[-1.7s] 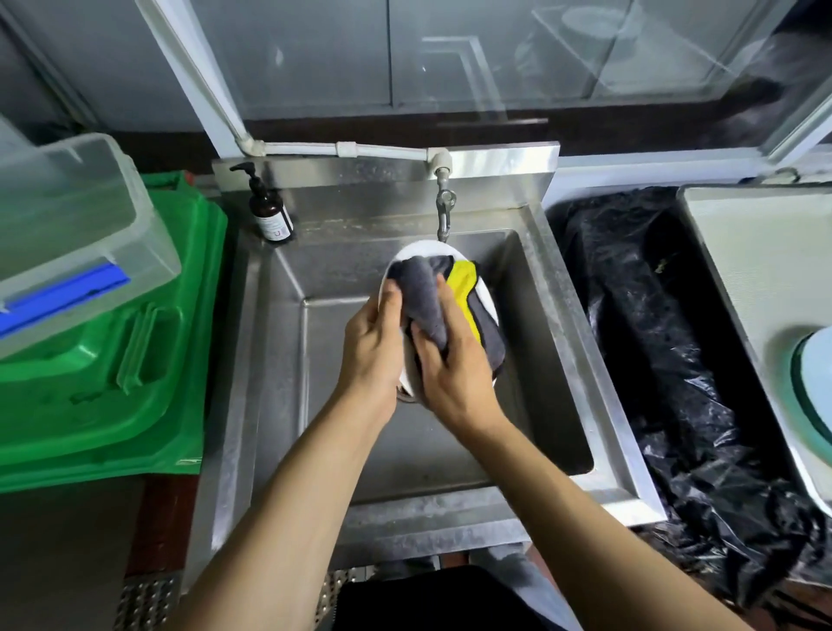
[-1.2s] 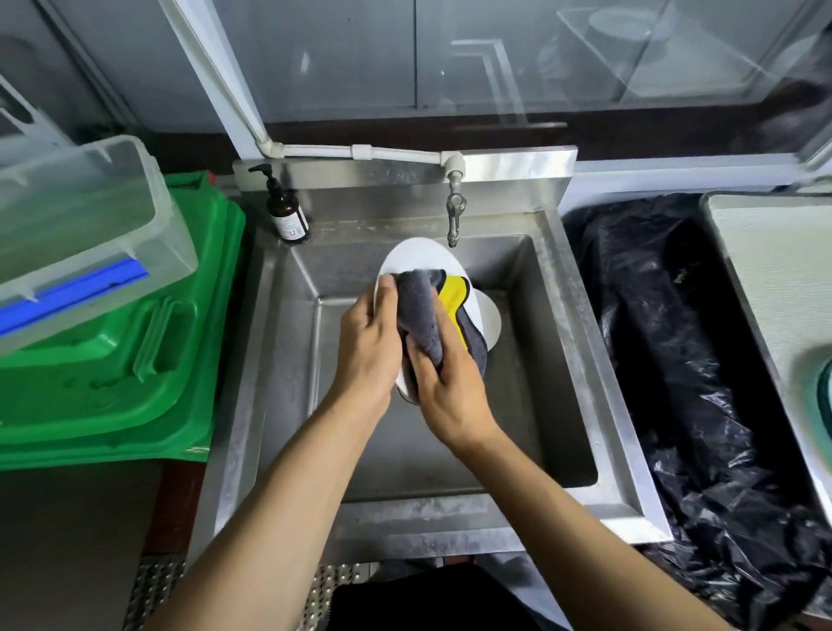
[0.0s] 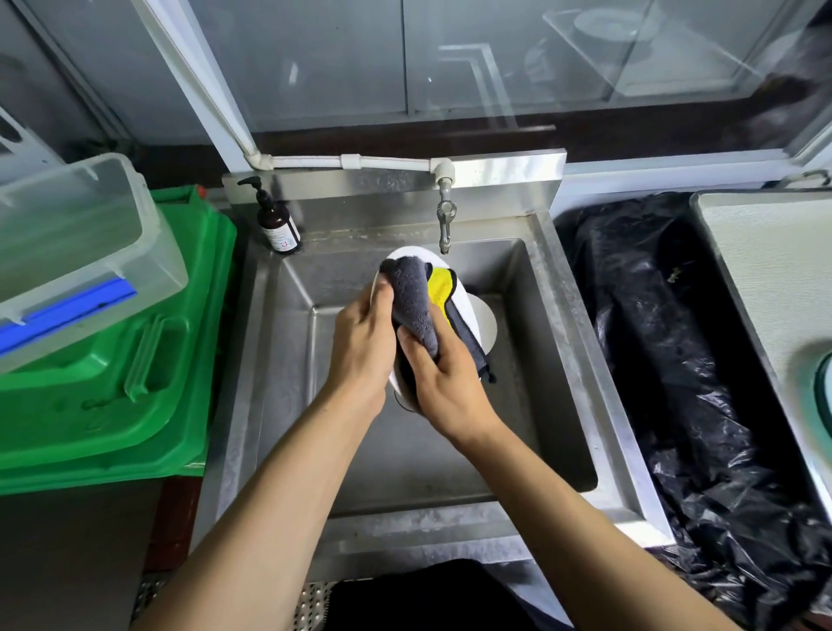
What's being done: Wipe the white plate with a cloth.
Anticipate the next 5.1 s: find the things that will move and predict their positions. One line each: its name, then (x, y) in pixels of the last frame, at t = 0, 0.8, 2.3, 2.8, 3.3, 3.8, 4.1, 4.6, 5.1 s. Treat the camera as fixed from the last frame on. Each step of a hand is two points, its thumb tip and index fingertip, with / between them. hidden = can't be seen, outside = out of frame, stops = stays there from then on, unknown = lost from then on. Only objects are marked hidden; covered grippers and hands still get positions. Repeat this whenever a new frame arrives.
white plate: (426, 328) (417, 310) (415, 319) (396, 305) (415, 312) (432, 311) (431, 311) (441, 343) (422, 345)
gray and yellow cloth: (430, 310) (449, 314) (425, 341) (414, 355) (473, 315) (524, 346) (520, 357) (481, 275) (427, 282)
left hand: (385, 280)/(410, 288) (369, 248)/(389, 276) (369, 270)/(388, 275) (338, 251)/(353, 246) (353, 270)/(375, 281) (366, 302)/(375, 309) (351, 281)/(382, 284) (396, 281)/(417, 293) (391, 275)/(405, 289)
right hand: (408, 330)/(402, 298) (438, 338)/(449, 297) (402, 363)/(397, 317) (402, 388)/(390, 374) (452, 322)/(462, 330) (504, 309)/(503, 303) (510, 316)/(508, 317) (468, 290)/(467, 264) (419, 297)/(416, 265)

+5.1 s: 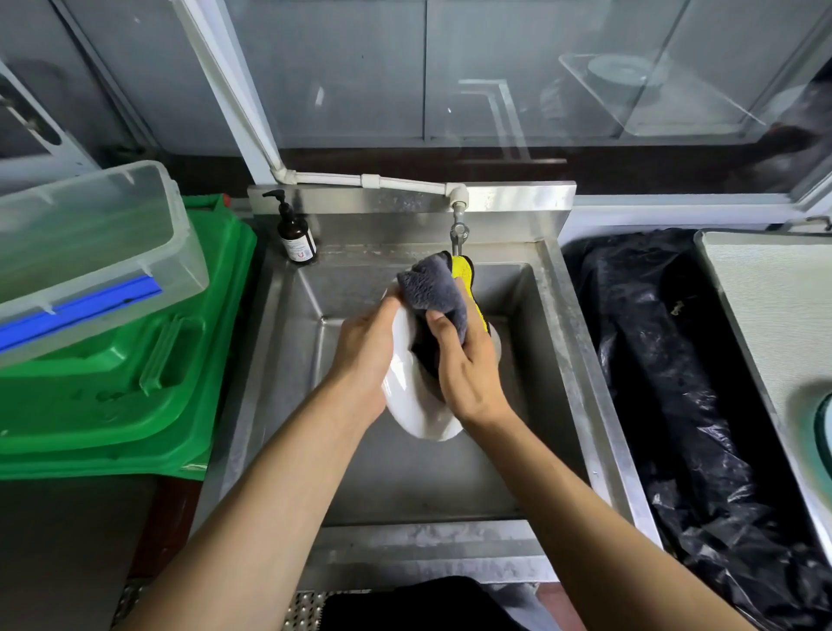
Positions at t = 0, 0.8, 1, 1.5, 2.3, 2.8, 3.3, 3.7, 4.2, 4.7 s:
white plate: (432, 358) (422, 333) (422, 334) (432, 344) (425, 338) (433, 362) (439, 366) (436, 335) (430, 312) (432, 340)
gray and yellow cloth: (439, 298) (481, 353) (457, 339) (458, 338) (465, 313) (438, 284) (443, 283) (500, 334) (440, 345) (450, 289)
left hand: (406, 289)/(419, 303) (376, 284)/(391, 296) (386, 287)/(405, 303) (400, 293)/(420, 312) (399, 282)/(418, 303) (412, 297)/(435, 302) (412, 297)/(431, 300) (400, 273)/(412, 292) (394, 268)/(414, 284) (398, 288)/(417, 292)
right hand: (432, 311)/(430, 282) (476, 351)/(474, 335) (446, 349)/(452, 318) (439, 354)/(460, 312) (458, 311)/(466, 287) (434, 290)/(424, 270) (439, 284)/(429, 266) (499, 324)/(494, 323) (412, 367)/(432, 313) (439, 294)/(449, 254)

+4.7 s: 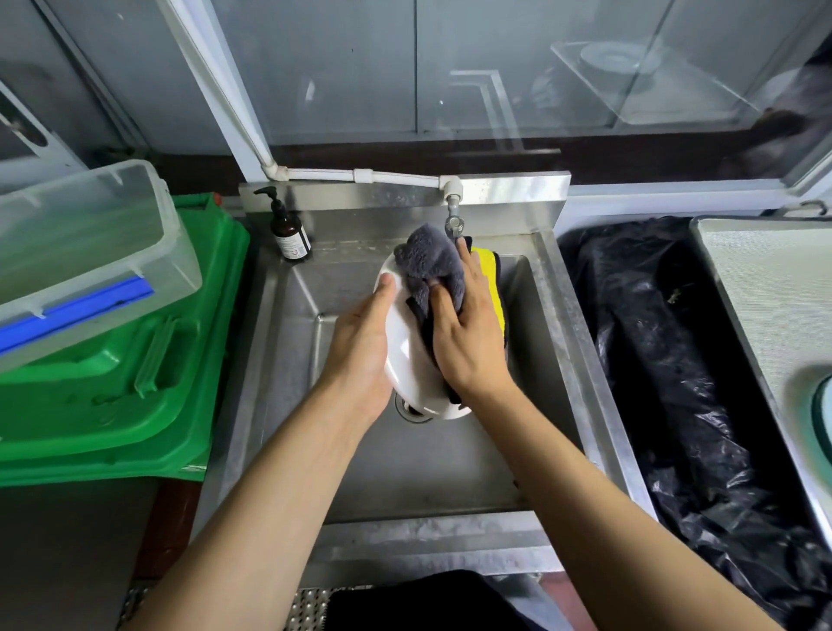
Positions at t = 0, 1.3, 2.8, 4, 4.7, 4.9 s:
white plate: (429, 334) (445, 344) (532, 347) (737, 323) (822, 299) (823, 299)
gray and yellow cloth: (446, 282) (499, 374) (611, 413) (595, 438) stops
left hand: (393, 282)/(412, 286) (401, 288)/(411, 304) (493, 304)/(491, 301) (672, 301)/(687, 297) (793, 281)/(801, 285) (807, 286)/(788, 296)
right hand: (435, 288)/(444, 247) (512, 365)/(503, 361) (601, 394)/(603, 364) outside/(818, 327) outside outside

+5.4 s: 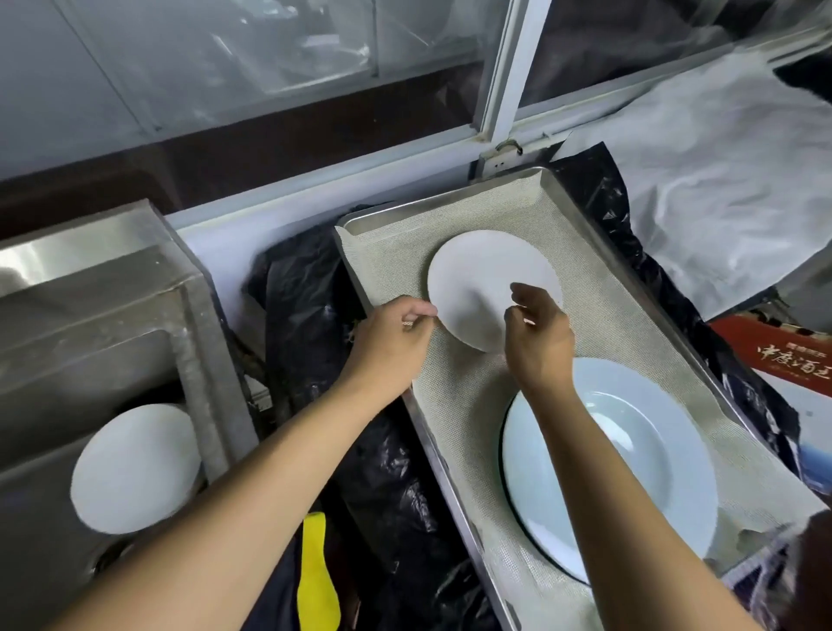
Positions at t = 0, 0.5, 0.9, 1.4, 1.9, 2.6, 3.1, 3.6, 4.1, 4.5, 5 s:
white plate: (137, 467) (137, 467) (137, 467) (137, 467) (137, 467) (134, 469) (55, 532) outside outside outside outside
left hand: (427, 317)/(439, 312) (235, 467)/(268, 446) (46, 621)/(77, 596) outside (6, 579)/(25, 546) (61, 533)/(81, 517) outside outside outside outside outside
right hand: (514, 314)/(509, 290) (378, 417)/(363, 391) (172, 555)/(155, 531) (62, 621)/(52, 597) (156, 498)/(165, 477) (197, 463)/(204, 447) (138, 510)/(138, 495) (30, 602)/(24, 619) outside outside outside/(196, 582)

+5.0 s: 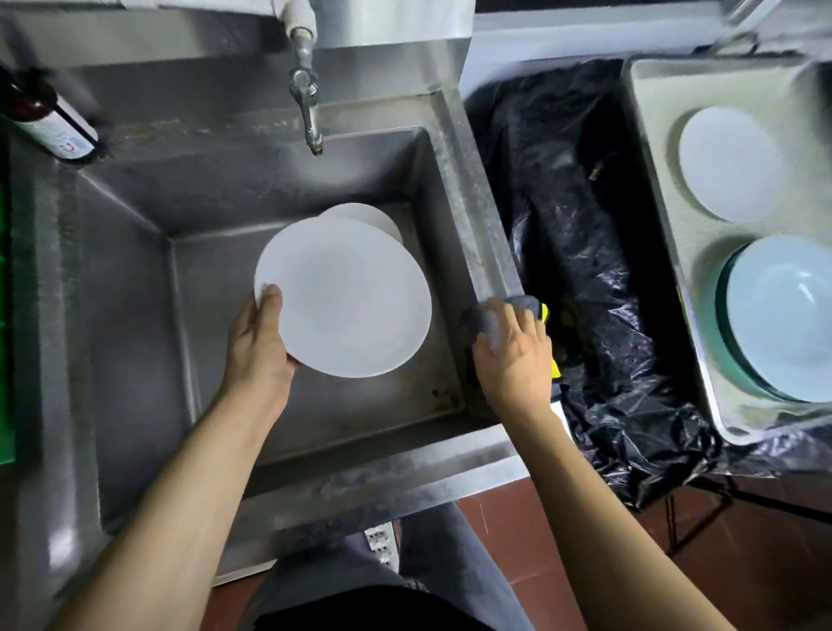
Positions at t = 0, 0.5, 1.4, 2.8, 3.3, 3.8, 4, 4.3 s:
white plate: (343, 297) (403, 301) (349, 297) (206, 362) (197, 366) (207, 355) (223, 329) (221, 325)
gray and yellow cloth: (508, 341) (506, 341) (426, 204) (342, 219) (347, 217) (352, 194) (294, 222) (312, 226)
left hand: (275, 284)/(278, 273) (340, 291)/(345, 274) (215, 235)/(271, 278) (36, 252)/(64, 375) (63, 243)/(106, 356) (85, 240)/(122, 346) (73, 214)/(151, 283) (77, 209)/(148, 293)
right hand: (482, 337)/(494, 308) (490, 369)/(516, 316) (448, 241)/(457, 178) (264, 251)/(274, 165) (297, 265)/(327, 192) (300, 246)/(332, 170) (215, 261)/(213, 170) (248, 278)/(255, 194)

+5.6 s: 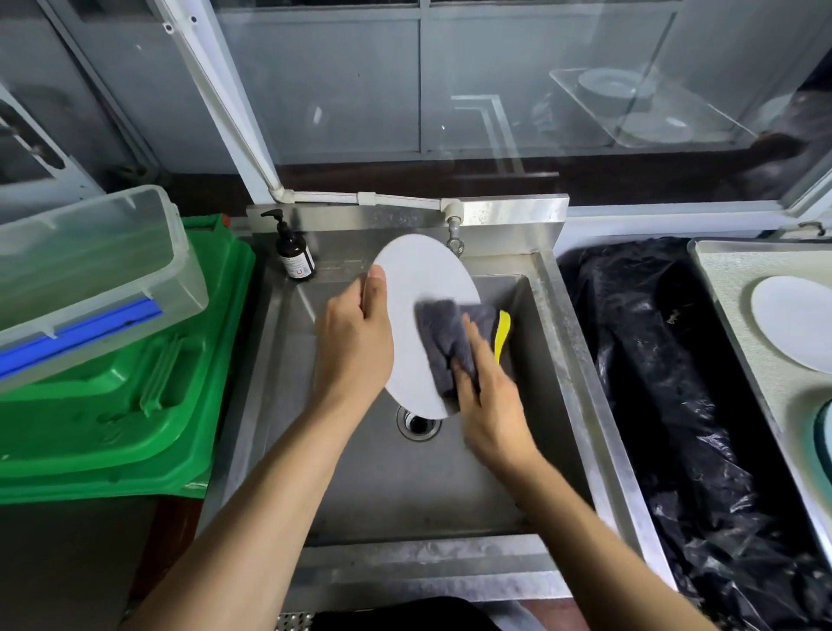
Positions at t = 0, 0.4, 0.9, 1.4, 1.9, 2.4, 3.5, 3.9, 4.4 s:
white plate: (425, 327) (439, 348) (432, 336) (422, 330) (422, 329) (426, 352) (438, 381) (422, 383) (412, 358)
gray and yellow cloth: (460, 341) (473, 326) (435, 384) (429, 339) (440, 371) (487, 376) (520, 343) (446, 324) (425, 321)
left hand: (372, 265)/(380, 314) (399, 281)/(388, 332) (382, 271)/(385, 313) (358, 268)/(376, 292) (356, 270)/(369, 296) (373, 323)/(368, 322) (387, 331)/(403, 330) (396, 328)/(412, 328) (401, 300)/(417, 310)
right hand: (453, 372)/(461, 324) (465, 334)/(475, 291) (418, 407)/(421, 353) (413, 368)/(397, 327) (408, 407)/(417, 362) (467, 368)/(468, 357) (511, 350)/(510, 333) (443, 336)/(447, 299) (420, 330)/(410, 312)

